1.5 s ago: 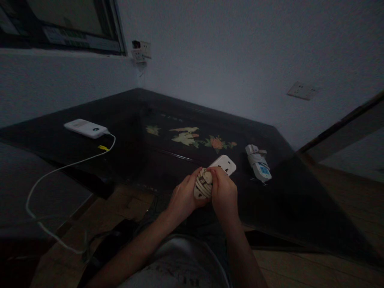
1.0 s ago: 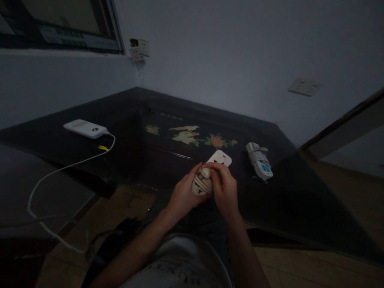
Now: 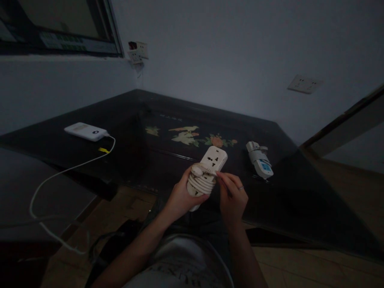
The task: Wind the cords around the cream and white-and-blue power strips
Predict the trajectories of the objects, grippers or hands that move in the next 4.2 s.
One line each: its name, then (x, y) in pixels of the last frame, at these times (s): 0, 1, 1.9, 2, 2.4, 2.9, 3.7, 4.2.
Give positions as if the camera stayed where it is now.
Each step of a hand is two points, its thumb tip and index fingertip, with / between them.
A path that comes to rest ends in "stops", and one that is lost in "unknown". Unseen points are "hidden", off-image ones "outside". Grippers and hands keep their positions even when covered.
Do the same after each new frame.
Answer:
cream power strip with cord: (205, 175) (213, 175) (212, 176) (211, 176) (211, 175) (212, 179) (218, 181) (224, 186)
left hand: (207, 195)/(197, 167) (206, 195)/(201, 167) (207, 198)/(201, 170) (207, 198)/(201, 170) (206, 196)/(201, 167) (208, 202)/(204, 169) (213, 207)/(209, 171) (213, 209)/(216, 171)
right hand: (222, 181)/(215, 172) (212, 189)/(214, 176) (212, 184)/(208, 171) (211, 185)/(208, 171) (214, 186)/(213, 170) (229, 178)/(229, 166) (226, 178)/(224, 170) (242, 178)/(241, 161)

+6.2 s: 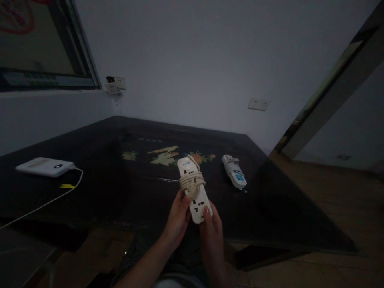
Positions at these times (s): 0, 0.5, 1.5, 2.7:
cream power strip with cord: (194, 188) (206, 177) (219, 169) (221, 170)
left hand: (189, 194)/(191, 185) (205, 179)/(203, 174) (214, 166)/(213, 166) (188, 157)/(191, 153)
right hand: (205, 207)/(202, 199) (210, 195)/(210, 189) (225, 176)/(223, 177) (176, 165)/(179, 156)

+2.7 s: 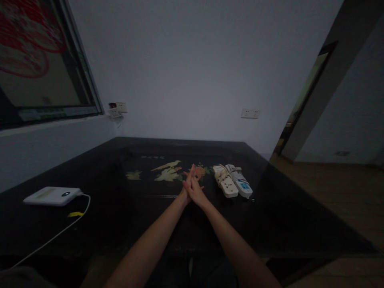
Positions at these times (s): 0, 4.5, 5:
right hand: (182, 181)/(183, 172) (194, 176)/(188, 180) (194, 175)/(188, 180)

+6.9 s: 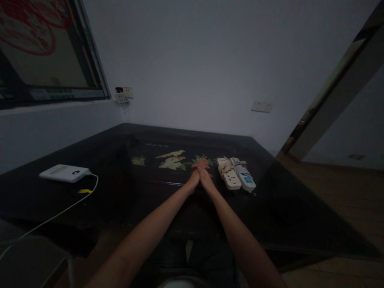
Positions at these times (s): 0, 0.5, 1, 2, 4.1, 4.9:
right hand: (197, 164)/(191, 168) (197, 165)/(191, 168) (209, 208)/(205, 195) (293, 193)/(311, 198) unknown

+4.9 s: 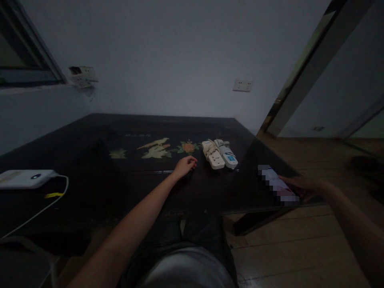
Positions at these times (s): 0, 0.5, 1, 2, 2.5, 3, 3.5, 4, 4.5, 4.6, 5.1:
cream power strip with cord: (213, 154) (213, 154) (213, 154) (210, 154) (206, 153) (187, 150) (191, 149) (194, 149) (202, 146) (203, 144) (203, 142)
left hand: (194, 163)/(197, 162) (194, 163)/(197, 162) (194, 163)/(197, 163) (195, 163)/(198, 162) (194, 160)/(198, 158) (193, 155)/(190, 149) (195, 157)/(193, 150) (195, 158)/(195, 149) (196, 154)/(194, 148) (194, 152)/(191, 146) (193, 150)/(192, 146)

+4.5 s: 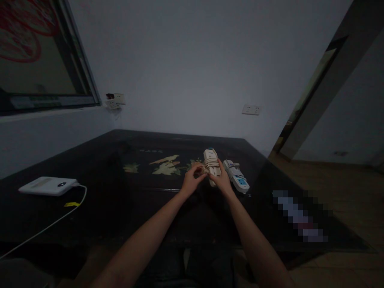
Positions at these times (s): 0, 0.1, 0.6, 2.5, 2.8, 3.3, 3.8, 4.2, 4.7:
cream power strip with cord: (212, 166) (213, 164) (213, 162) (200, 187) (205, 183) (218, 160) (203, 180) (203, 197) (209, 174)
left hand: (206, 175)/(205, 168) (204, 172)/(202, 165) (203, 170)/(202, 166) (184, 162)/(185, 161) (182, 158)/(182, 157) (186, 165)/(186, 167) unknown
right hand: (210, 174)/(218, 159) (210, 171)/(220, 157) (212, 169)/(221, 155) (208, 195)/(202, 176) (211, 189)/(207, 175) (219, 168)/(221, 160) (215, 192)/(205, 175) (214, 204)/(204, 191) (213, 181)/(214, 171)

